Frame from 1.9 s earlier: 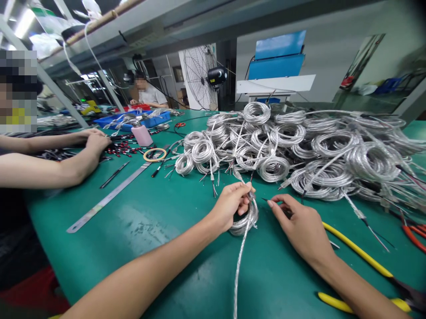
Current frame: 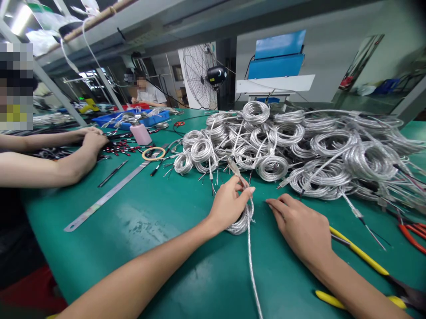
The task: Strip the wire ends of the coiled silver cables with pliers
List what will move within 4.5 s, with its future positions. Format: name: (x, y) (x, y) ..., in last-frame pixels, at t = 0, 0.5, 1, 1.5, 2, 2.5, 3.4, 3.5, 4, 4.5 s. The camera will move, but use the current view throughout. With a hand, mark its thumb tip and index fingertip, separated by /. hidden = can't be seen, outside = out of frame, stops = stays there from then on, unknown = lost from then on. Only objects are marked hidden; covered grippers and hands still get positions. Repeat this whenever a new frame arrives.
coiled silver cable: (242, 221) (242, 221) (242, 221) (240, 222) (224, 221) (227, 218) (230, 222) (230, 223) (242, 232) (243, 234)
slim craft knife: (284, 211) (284, 211) (284, 211) (295, 204) (293, 201) (294, 205) (273, 214) (272, 214) (284, 213) (281, 213)
left hand: (255, 188)/(250, 189) (255, 190)/(252, 189) (254, 189)/(251, 188) (254, 193)/(255, 187) (238, 183)/(233, 187) (256, 184)/(257, 189) (254, 178)/(246, 185) (255, 178)/(248, 185) (259, 178)/(254, 188) (261, 182)/(256, 190)
right hand: (275, 204)/(269, 202) (273, 205)/(268, 200) (273, 202)/(268, 197) (282, 193)/(277, 191) (283, 196)/(279, 191) (283, 198)/(276, 192) (262, 210)/(258, 208) (263, 210)/(259, 209) (269, 205)/(274, 215) (266, 207)/(275, 219)

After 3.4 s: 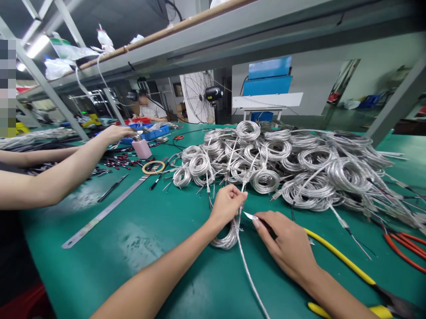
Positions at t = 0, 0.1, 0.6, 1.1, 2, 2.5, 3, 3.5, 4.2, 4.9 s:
coiled silver cable: (228, 236) (227, 236) (239, 246) stops
slim craft knife: (267, 227) (266, 226) (277, 225) stops
left hand: (249, 191)/(242, 198) (250, 191)/(244, 199) (253, 192)/(249, 201) (255, 196)/(251, 204) (254, 196)/(252, 204) (255, 197)/(256, 206) (255, 196)/(255, 205) stops
right hand: (257, 223)/(253, 220) (257, 223)/(255, 222) (263, 218)/(268, 228) (260, 220)/(270, 232) (260, 219)/(267, 229) (260, 220)/(268, 231) (260, 219)/(265, 223) (260, 219)/(264, 227) (260, 217)/(265, 221) (262, 217)/(263, 219)

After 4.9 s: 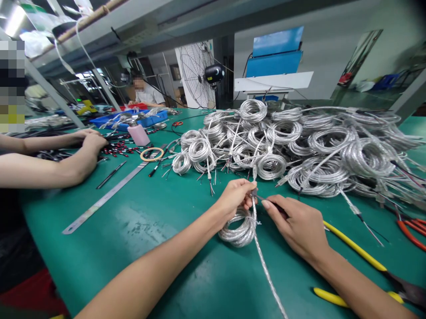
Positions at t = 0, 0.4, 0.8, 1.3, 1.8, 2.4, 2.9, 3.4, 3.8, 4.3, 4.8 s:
right hand: (266, 203)/(267, 205) (265, 204)/(266, 210) (263, 205)/(264, 209) (268, 203)/(271, 212) (267, 202)/(274, 215) (266, 203)/(273, 215) (266, 203)/(272, 215) (266, 203)/(271, 214) (264, 203)/(270, 215) (265, 203)/(269, 215) (263, 205)/(263, 208)

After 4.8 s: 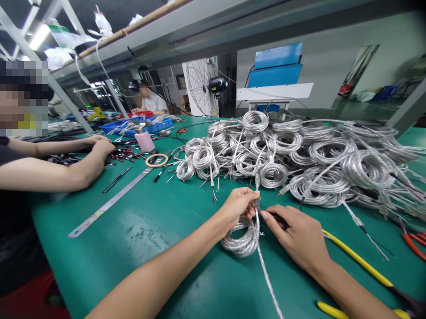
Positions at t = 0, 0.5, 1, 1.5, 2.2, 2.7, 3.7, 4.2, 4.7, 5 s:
right hand: (266, 214)/(266, 217) (266, 214)/(266, 212) (266, 213)/(266, 212) (267, 212)/(267, 212) (267, 213)/(267, 212) (269, 211)/(270, 211) (271, 210)/(283, 228) (269, 208)/(280, 228) stops

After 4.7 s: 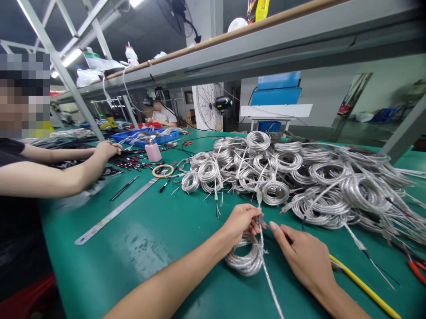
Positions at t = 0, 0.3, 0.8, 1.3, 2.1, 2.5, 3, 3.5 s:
right hand: (271, 225)/(285, 248) (272, 225)/(281, 248) (277, 222)/(288, 242) (271, 227)/(273, 233) (278, 229)/(273, 218) stops

